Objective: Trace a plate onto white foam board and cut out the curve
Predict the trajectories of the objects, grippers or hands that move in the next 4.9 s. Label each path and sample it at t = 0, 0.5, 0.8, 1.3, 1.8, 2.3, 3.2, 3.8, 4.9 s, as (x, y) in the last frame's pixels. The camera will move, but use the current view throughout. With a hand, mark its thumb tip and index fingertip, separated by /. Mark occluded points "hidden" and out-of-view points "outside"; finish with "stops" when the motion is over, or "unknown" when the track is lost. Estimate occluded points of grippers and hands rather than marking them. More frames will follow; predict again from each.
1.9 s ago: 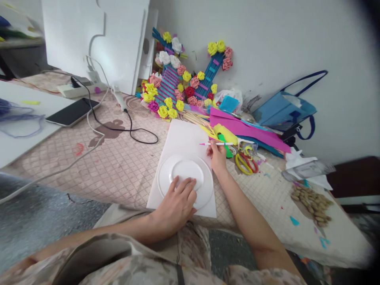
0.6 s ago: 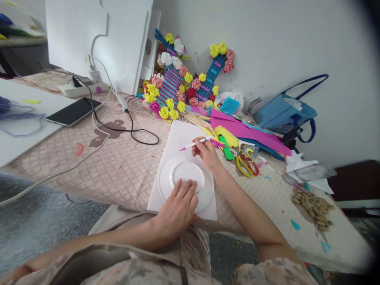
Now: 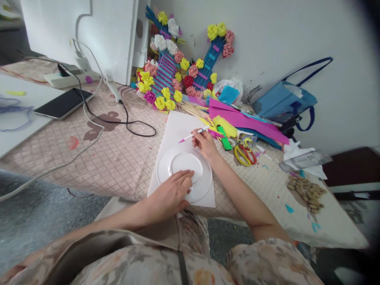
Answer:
white marker with pink tip: (193, 135) (193, 132) (196, 132) (195, 132) (201, 118) (188, 128) (188, 128) (186, 128) (190, 125)
left hand: (184, 199)/(192, 191) (188, 198)/(190, 190) (190, 189)/(185, 190) (188, 200)/(189, 191) (190, 199)/(189, 192) (189, 199)/(188, 194) (179, 196)/(190, 191) (177, 195)/(189, 192) (180, 201)/(188, 191)
right hand: (194, 132)/(193, 134) (194, 129)/(194, 131) (197, 129)/(197, 131) (195, 129)/(195, 130) (197, 118)/(195, 117) (184, 129)/(180, 126) (184, 129)/(181, 125) (183, 130)/(180, 125) (186, 127)/(182, 123)

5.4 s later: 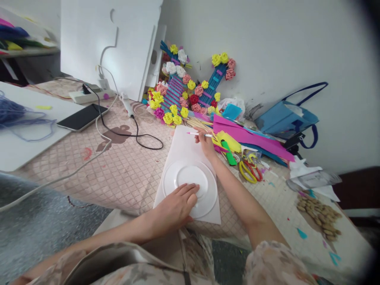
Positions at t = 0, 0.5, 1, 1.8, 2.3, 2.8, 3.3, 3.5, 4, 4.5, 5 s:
white marker with pink tip: (200, 135) (175, 157) (169, 160) (174, 154) (182, 149) (195, 147) (219, 158) (228, 167) (235, 202) (222, 232) (198, 225)
left hand: (190, 217)/(196, 206) (195, 221)/(195, 204) (198, 222)/(195, 205) (197, 220)/(196, 206) (196, 220)/(196, 207) (195, 220)/(194, 209) (192, 218)/(195, 208) (192, 217)/(196, 207) (193, 216)/(198, 205) (202, 214)/(203, 191) (202, 198)/(201, 195)
right hand: (199, 132)/(193, 132) (171, 158)/(174, 159) (165, 161)/(167, 162) (170, 154)/(173, 156) (179, 148)/(181, 150) (193, 145)/(194, 149) (217, 156)/(216, 159) (225, 166)/(224, 168) (230, 200)/(228, 201) (214, 226)/(211, 227) (194, 224)/(193, 226)

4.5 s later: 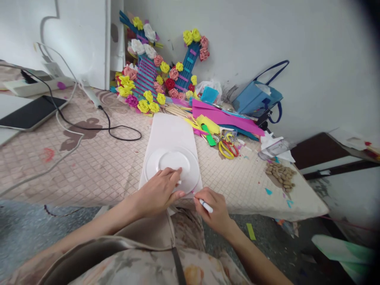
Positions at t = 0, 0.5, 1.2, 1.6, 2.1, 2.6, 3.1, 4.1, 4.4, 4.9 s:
white marker with pink tip: (203, 203) (181, 202) (212, 163) (154, 163) (146, 187) (145, 190) (138, 179) (137, 152) (144, 141) (187, 123)
left hand: (184, 192)/(185, 172) (182, 178)/(183, 176) (184, 175)/(179, 178) (192, 192)/(185, 182) (185, 192)/(188, 185) (185, 193)/(189, 184) (188, 190)/(188, 187) stops
right hand: (196, 200)/(194, 202) (177, 202)/(177, 204) (209, 160)/(207, 164) (146, 165)/(154, 167) (140, 195)/(153, 189) (140, 199)/(151, 193) (131, 186)/(144, 179) (128, 154)/(137, 155) (137, 139)/(144, 142) (188, 115)/(188, 122)

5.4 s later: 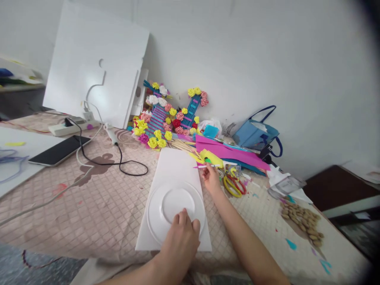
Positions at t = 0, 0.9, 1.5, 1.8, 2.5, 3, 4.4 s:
white marker with pink tip: (204, 166) (205, 168) (205, 168) (205, 168) (205, 169) (205, 167) (187, 150)
right hand: (207, 163)/(207, 166) (201, 166)/(199, 167) (201, 165)/(199, 167) (202, 165)/(199, 167) (201, 165)/(199, 168) (202, 165)/(200, 165) (188, 149)/(184, 147)

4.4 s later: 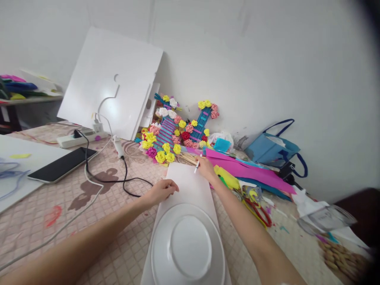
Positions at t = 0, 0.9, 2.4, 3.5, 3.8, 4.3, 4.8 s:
white marker with pink tip: (197, 165) (214, 162) (211, 177) (204, 185) (210, 185) (205, 192) (203, 192)
flat wooden stick: hidden (204, 163) (199, 163) (187, 190) (187, 187) (187, 193) (180, 193)
thin wooden skewer: hidden (195, 168) hidden (181, 161) stops
right hand: (199, 165)/(195, 162) (210, 165)/(211, 161) (201, 174)/(204, 172) (196, 181)/(197, 182) (208, 180)/(206, 177) (203, 186)/(198, 182) (202, 188)/(197, 184)

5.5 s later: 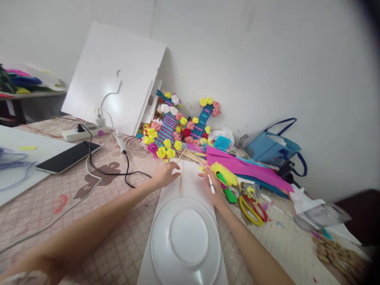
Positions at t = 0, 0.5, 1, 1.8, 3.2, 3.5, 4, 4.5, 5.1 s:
white marker with pink tip: (211, 182) (213, 179) (210, 179) (220, 172) (212, 169) (221, 166) (212, 169) (201, 168) (206, 169)
left hand: (179, 173)/(180, 171) (183, 182)/(185, 175) stops
right hand: (205, 177)/(202, 172) (204, 175)/(201, 174) (202, 176)/(201, 177) (211, 169)/(212, 170) (206, 165)/(205, 168) (214, 162)/(214, 167) (206, 165)/(206, 169) (195, 166)/(196, 170) (201, 166)/(201, 170)

